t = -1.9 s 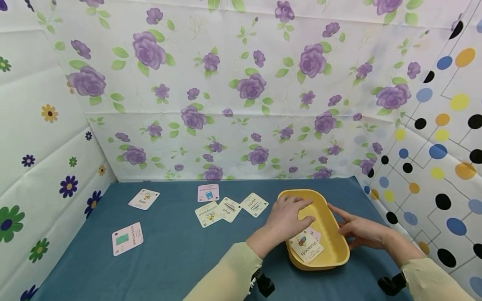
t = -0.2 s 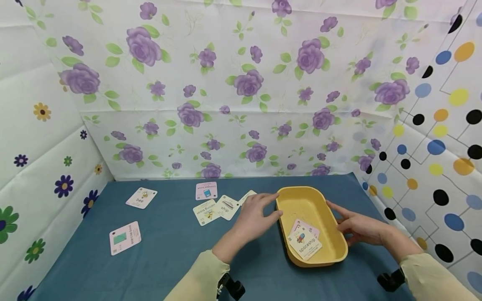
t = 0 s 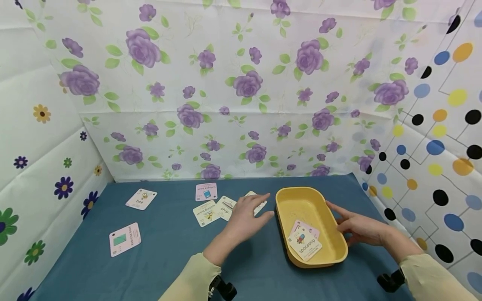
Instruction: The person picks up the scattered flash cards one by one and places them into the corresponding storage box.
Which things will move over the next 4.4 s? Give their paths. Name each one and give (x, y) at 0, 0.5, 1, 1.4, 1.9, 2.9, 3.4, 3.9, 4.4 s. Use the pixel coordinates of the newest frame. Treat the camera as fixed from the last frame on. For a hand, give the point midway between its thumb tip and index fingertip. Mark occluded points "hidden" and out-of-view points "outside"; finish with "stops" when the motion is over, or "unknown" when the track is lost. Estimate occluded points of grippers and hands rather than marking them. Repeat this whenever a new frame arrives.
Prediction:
left hand: (268, 201) (258, 199) (248, 197) (236, 197) (226, 198) (189, 200) (171, 205) (151, 216) (137, 226)

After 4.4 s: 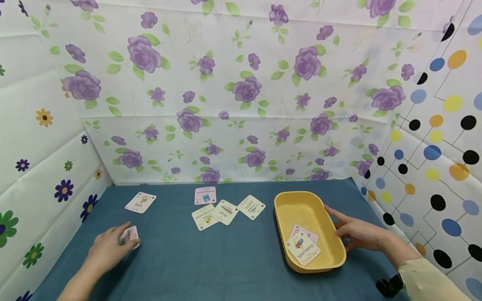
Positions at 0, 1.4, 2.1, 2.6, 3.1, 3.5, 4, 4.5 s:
left hand: (136, 229) (122, 238) (122, 239) (121, 239) (119, 238) (114, 232) (114, 229) (120, 222)

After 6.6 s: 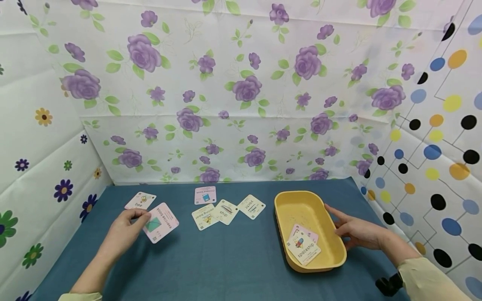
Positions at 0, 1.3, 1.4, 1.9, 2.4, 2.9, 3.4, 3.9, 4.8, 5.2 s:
pink flash card with teal picture: (159, 222) (189, 215) (191, 214) (205, 213) (221, 210) (234, 211) (244, 212) (251, 212) (274, 214) (281, 214)
left hand: (150, 213) (179, 205) (182, 204) (195, 202) (210, 199) (224, 201) (233, 201) (241, 201) (263, 202) (269, 201)

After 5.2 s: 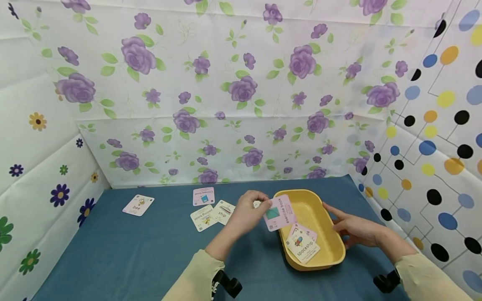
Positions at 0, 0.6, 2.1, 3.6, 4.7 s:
pink flash card with teal picture: (279, 213) (288, 212) (303, 231) (301, 234) (301, 234)
left hand: (267, 201) (278, 200) (298, 218) (301, 209) (297, 204)

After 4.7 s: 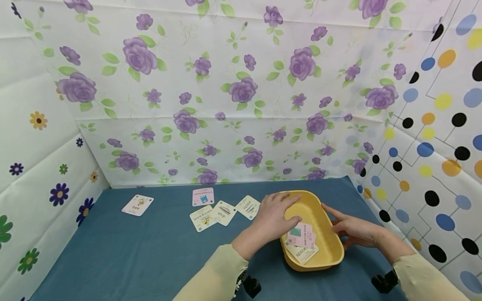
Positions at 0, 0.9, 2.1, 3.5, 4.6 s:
left hand: (297, 204) (282, 200) (256, 201) (224, 204) (217, 210)

